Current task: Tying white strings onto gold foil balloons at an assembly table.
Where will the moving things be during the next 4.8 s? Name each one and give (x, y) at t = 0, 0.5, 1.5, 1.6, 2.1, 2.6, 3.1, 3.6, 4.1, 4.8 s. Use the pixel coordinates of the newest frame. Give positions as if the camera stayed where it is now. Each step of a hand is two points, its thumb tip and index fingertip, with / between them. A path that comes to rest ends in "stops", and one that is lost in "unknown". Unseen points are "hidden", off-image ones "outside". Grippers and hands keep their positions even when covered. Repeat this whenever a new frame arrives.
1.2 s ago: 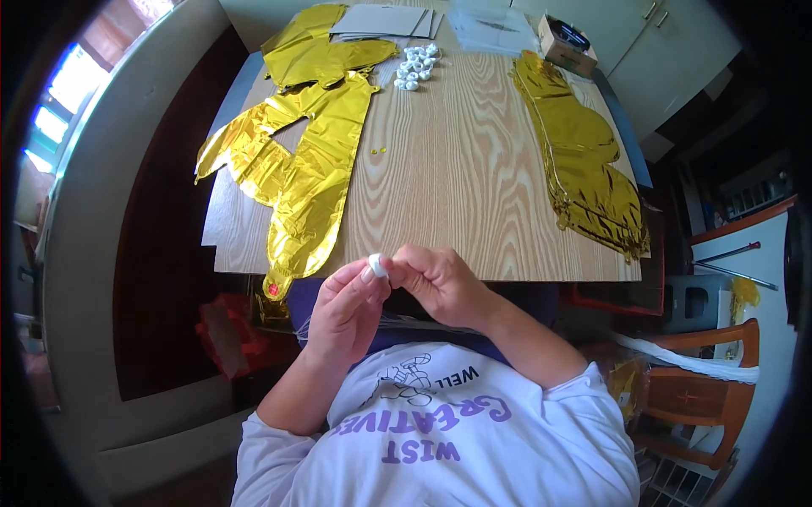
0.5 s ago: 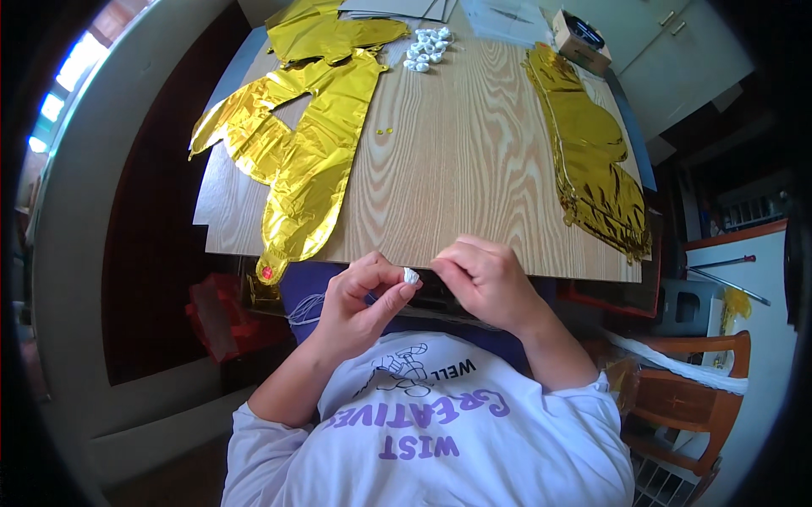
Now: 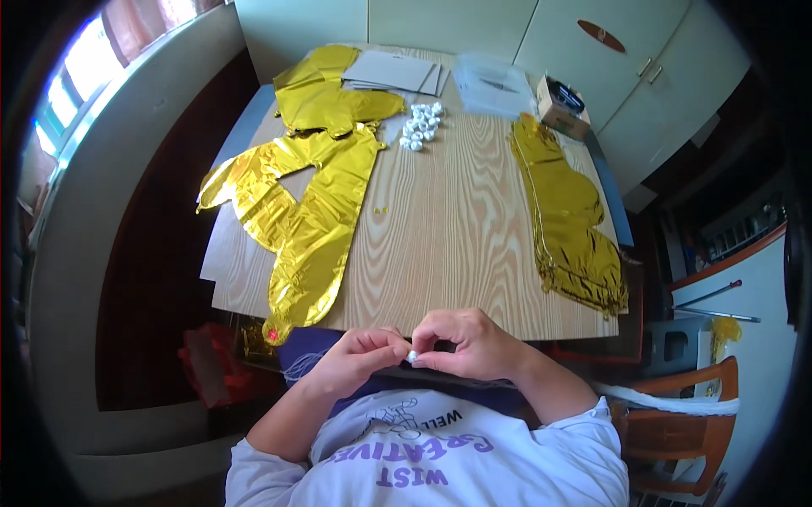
white string: (412, 357) (439, 164) hidden hidden hidden hidden hidden hidden hidden hidden
white string: hidden hidden (341, 354) (338, 353) (371, 366) (368, 392) (352, 389) (361, 378) (386, 405) (385, 373)
left hand: (402, 347)/(411, 351) (368, 332)/(380, 315) (326, 356)/(325, 346) (328, 354)/(326, 344) (361, 372)/(363, 364) (354, 396)/(355, 394) (345, 388)/(353, 384) (360, 394)/(366, 384) (373, 408)/(383, 403) (369, 378)/(379, 371)
right hand: (419, 360)/(417, 344) (439, 159)/(442, 161) (387, 360)/(388, 356) (367, 363)/(369, 361) (374, 364)/(372, 360) (375, 379)/(370, 372) (374, 410)/(380, 404) (371, 386)/(378, 384) (382, 371)/(388, 369) (384, 385)/(395, 385)

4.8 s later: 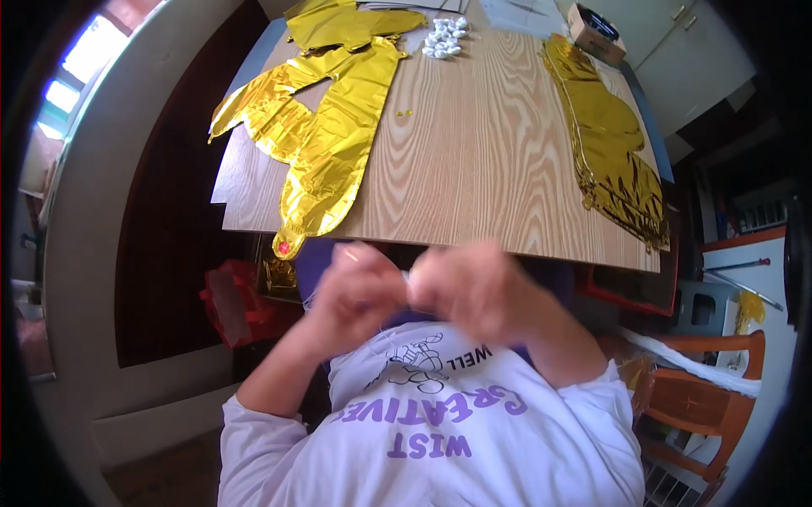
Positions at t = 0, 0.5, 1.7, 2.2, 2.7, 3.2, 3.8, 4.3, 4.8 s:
white string: (407, 280) (403, 266) (406, 262) (427, 286) (434, 263) (417, 260) (425, 240) (443, 269) (430, 255)
left hand: (389, 288)/(401, 279) (392, 278)/(400, 270) (415, 279)/(427, 274) (421, 290)/(436, 282) (419, 265)/(430, 256) (412, 266)/(430, 259) (419, 248)/(430, 237) (438, 279)/(448, 277) (423, 260)/(435, 257)
right hand: (405, 293)/(419, 295) (409, 309)/(418, 303) (424, 286)/(432, 286) (427, 273)/(438, 276) (433, 265)/(442, 265) (429, 276)/(439, 279) (423, 272)/(442, 276) (454, 262)/(448, 291) (446, 270)/(452, 253)

